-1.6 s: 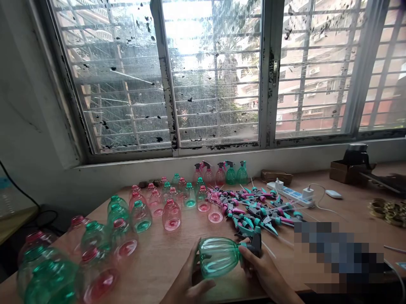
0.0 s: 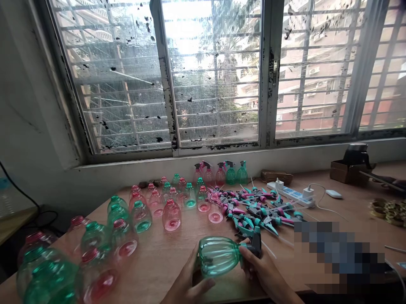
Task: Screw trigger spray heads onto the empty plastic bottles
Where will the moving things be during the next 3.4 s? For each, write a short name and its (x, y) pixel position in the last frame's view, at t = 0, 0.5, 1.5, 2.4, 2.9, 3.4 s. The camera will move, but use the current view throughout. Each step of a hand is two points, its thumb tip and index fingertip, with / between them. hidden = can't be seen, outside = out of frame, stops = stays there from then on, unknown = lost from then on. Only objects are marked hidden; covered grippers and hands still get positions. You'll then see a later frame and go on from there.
right hand: (240, 246)/(241, 248) (241, 245)/(242, 247) (242, 244)/(243, 247) (240, 245)/(242, 253) (241, 246)/(244, 261) (242, 251)/(242, 272)

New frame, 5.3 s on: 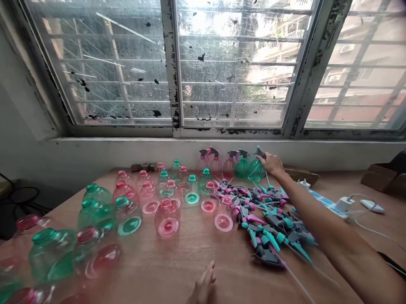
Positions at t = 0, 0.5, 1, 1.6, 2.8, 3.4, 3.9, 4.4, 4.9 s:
pink plastic bottle: (167, 219) (167, 219) (167, 219) (173, 219) (200, 270) (212, 267) (220, 285) (227, 286) (228, 289)
gray and pink trigger spray head: hidden hidden hidden hidden hidden (293, 299) (279, 302) outside outside

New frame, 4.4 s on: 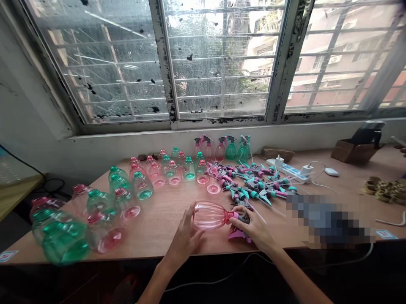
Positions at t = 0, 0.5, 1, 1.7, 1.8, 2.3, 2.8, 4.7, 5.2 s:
left hand: (202, 228)/(196, 202) (207, 230)/(197, 201) (205, 228)/(196, 202) (205, 231)/(198, 203) (208, 234)/(196, 202) (206, 232)/(195, 203) (204, 229)/(195, 202) unknown

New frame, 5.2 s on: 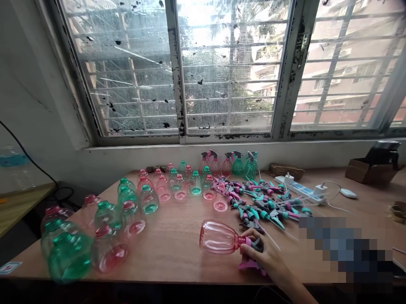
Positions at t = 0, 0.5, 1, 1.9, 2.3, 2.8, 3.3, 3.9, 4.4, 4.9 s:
pink plastic bottle: (219, 237) (220, 240) (219, 237) (222, 236) (221, 238) (221, 236) (222, 232) stops

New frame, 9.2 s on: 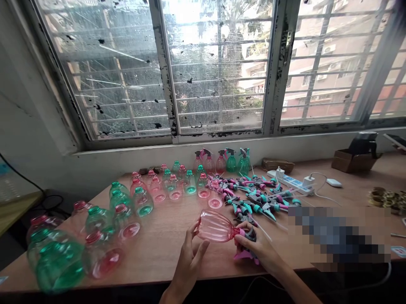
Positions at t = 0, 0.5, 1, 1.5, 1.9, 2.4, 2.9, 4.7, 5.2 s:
left hand: (206, 238)/(201, 222) (206, 239)/(202, 222) (207, 238)/(203, 223) (207, 238)/(204, 227) (210, 241)/(203, 223) (206, 238)/(202, 221) (208, 240)/(202, 224) (213, 247)/(202, 223) (209, 242)/(202, 222)

